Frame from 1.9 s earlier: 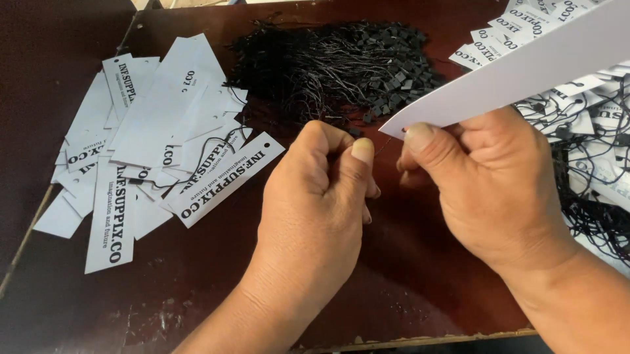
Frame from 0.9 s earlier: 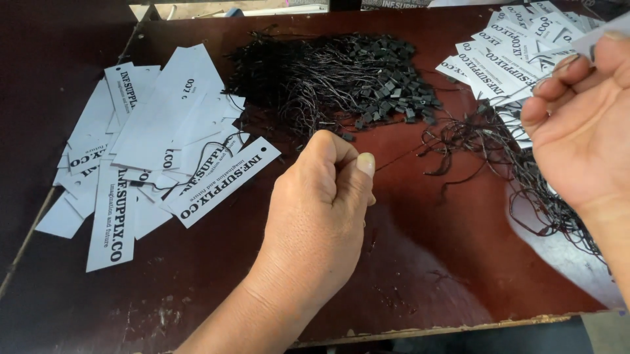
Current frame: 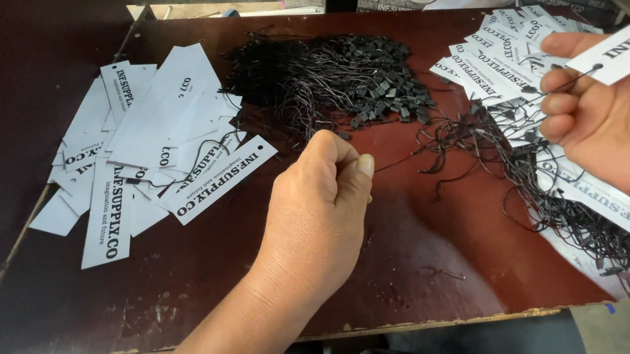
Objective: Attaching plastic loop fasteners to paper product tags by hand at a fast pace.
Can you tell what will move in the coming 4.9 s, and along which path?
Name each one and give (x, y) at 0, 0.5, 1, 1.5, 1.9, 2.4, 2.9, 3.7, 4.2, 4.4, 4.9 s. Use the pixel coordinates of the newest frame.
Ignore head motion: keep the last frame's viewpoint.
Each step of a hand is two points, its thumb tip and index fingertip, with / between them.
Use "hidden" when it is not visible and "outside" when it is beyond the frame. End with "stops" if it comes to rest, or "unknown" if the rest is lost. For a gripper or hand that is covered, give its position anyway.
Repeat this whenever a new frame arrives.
white printed paper tag: (605, 57) (621, 53) (587, 72) stops
black string loop fastener: (472, 128) (584, 90) hidden hidden hidden hidden hidden hidden hidden hidden hidden
left hand: (361, 162)/(352, 185) (372, 173)/(367, 188) (373, 176)/(368, 186) (375, 177)/(369, 185) (376, 177)/(368, 187) (378, 178)/(369, 189) (329, 151)/(330, 159) (263, 176)/(287, 149) (278, 181)/(295, 158) (309, 178)/(314, 161) (347, 165)/(360, 146)
right hand: (588, 45)/(545, 48) (607, 49)/(568, 63) unknown

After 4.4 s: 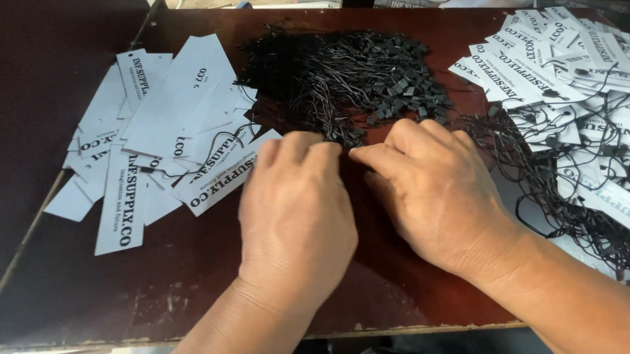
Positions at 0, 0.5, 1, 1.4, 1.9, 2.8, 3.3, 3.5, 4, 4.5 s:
black string loop fastener: hidden hidden (415, 117) (419, 125) (424, 122) (436, 103) (440, 105) (442, 102) (405, 118) (409, 131)
left hand: (325, 177)/(330, 159) (364, 165)/(377, 146) (391, 136)/(407, 102) (399, 133)/(394, 144) (389, 122)/(391, 128) (379, 116)/(385, 120) (384, 123)/(378, 132) (374, 125)/(388, 120) (398, 132)/(405, 81) (393, 120)/(396, 88)
right hand: (365, 171)/(356, 151) (398, 143)/(401, 148) (430, 130)/(426, 126) (439, 122)/(432, 116) (462, 126)/(442, 116) (500, 95)/(473, 95) (473, 99)/(450, 96) (475, 99)/(451, 94) (421, 143)/(407, 116) (418, 141)/(424, 155)

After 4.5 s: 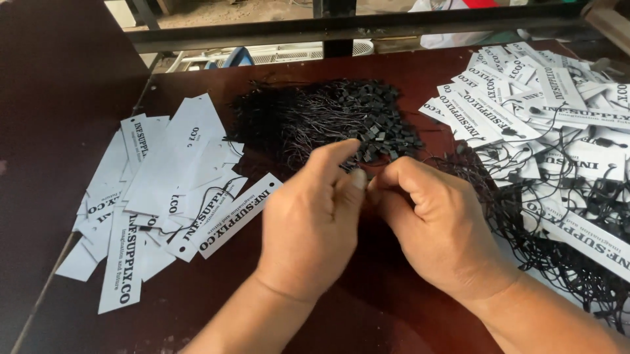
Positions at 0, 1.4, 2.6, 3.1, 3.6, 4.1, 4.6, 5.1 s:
white printed paper tag: (164, 155) (195, 169) (367, 260) (404, 149) (415, 133) (489, 95) (517, 105) (474, 130)
black string loop fastener: (369, 185) (370, 181) (376, 185) (378, 187) (381, 190) (412, 195) (511, 170) hidden
left hand: (353, 177)/(353, 149) (193, 167)/(189, 175) (359, 193)/(356, 211) (348, 190)/(348, 204) (316, 190)/(311, 211) (359, 255)/(361, 266) (360, 238)/(361, 235) (352, 239)/(358, 242)
right hand: (381, 192)/(385, 206) (376, 184)/(381, 197) (374, 195)/(377, 209) (368, 202)/(354, 196) (419, 153)/(402, 161) (477, 130)/(461, 141) (528, 131)/(540, 109) (502, 132)/(496, 116)

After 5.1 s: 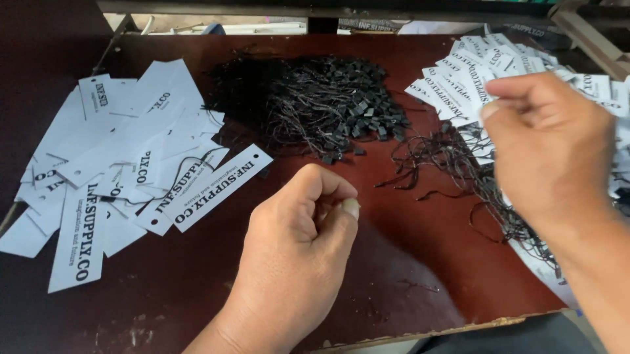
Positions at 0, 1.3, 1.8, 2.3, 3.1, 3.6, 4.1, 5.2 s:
black string loop fastener: hidden hidden (332, 163) (337, 160) (342, 150) (341, 157) (339, 155) (338, 151)
left hand: (345, 208)/(352, 212) (316, 180)/(311, 194) (310, 173)/(309, 178) (312, 169)/(308, 178) (313, 168)/(307, 177) (313, 161)/(311, 176) (313, 163)/(311, 175) (304, 161)/(304, 169)
right hand: (490, 108)/(484, 92) (355, 185)/(329, 163) (351, 168)/(354, 171) (353, 166)/(363, 167) (365, 154)/(380, 163) (363, 155)/(374, 168) (363, 154)/(371, 166) (364, 152)/(376, 160)

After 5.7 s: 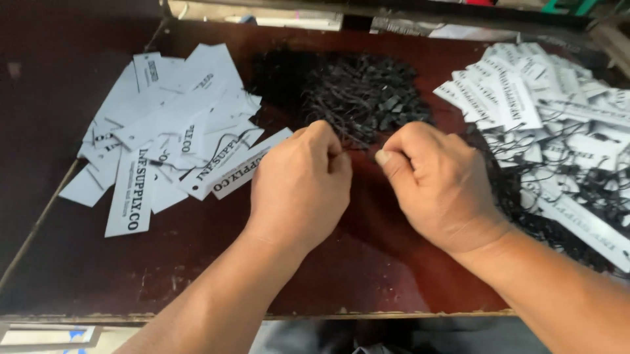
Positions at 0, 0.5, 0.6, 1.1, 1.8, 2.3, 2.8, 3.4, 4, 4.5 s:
black string loop fastener: (362, 148) (365, 151) (365, 150) (367, 141) (402, 143) (398, 135) (365, 156) (381, 161) (380, 162) (376, 158)
left hand: (334, 156)/(325, 166) (330, 156)/(324, 172) (330, 153)/(325, 170) (333, 154)/(329, 167) (325, 146)/(332, 153) (316, 143)/(326, 145) (380, 160)/(363, 164) (375, 171)/(378, 161) (377, 165)/(369, 171) (369, 161)/(357, 177)
right hand: (386, 150)/(397, 160) (390, 149)/(401, 161) (387, 150)/(397, 161) (391, 142)/(400, 156) (469, 114)/(470, 113) (469, 119)/(477, 108) (372, 187)/(370, 145) (382, 168)/(378, 164) (382, 168)/(386, 171) (386, 166)/(382, 163)

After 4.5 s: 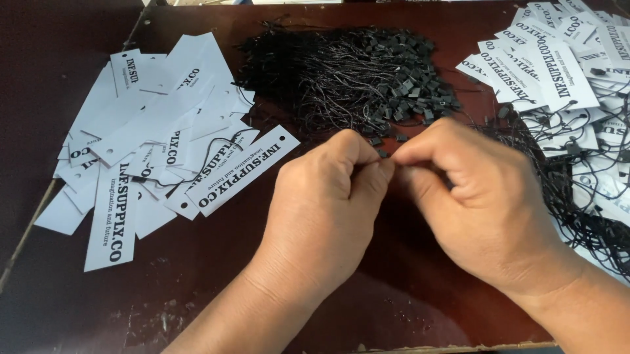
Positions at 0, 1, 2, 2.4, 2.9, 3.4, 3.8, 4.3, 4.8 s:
white printed paper tag: (126, 110) (126, 110) (144, 83) (141, 112) (88, 73) (223, 152) (371, 203) (393, 211) (459, 224)
black string loop fastener: (391, 160) (391, 164) (389, 162) (391, 162) (391, 161) (389, 163) (396, 158) (407, 146) hidden
left hand: (383, 164)/(369, 185) (243, 116)/(257, 124) (133, 76)/(133, 63) (136, 78)/(126, 108) (63, 67)/(61, 91) (206, 144)/(224, 123) (348, 192)/(380, 163) (385, 197)/(405, 157) (386, 147)/(386, 173)
right hand: (404, 170)/(399, 166) (398, 166)/(403, 172) (398, 168)/(403, 175) (399, 168)/(404, 175) (400, 167)/(406, 173) (398, 168)/(403, 176) (407, 160)/(410, 165) (411, 158)/(409, 169) (407, 168)/(399, 182)

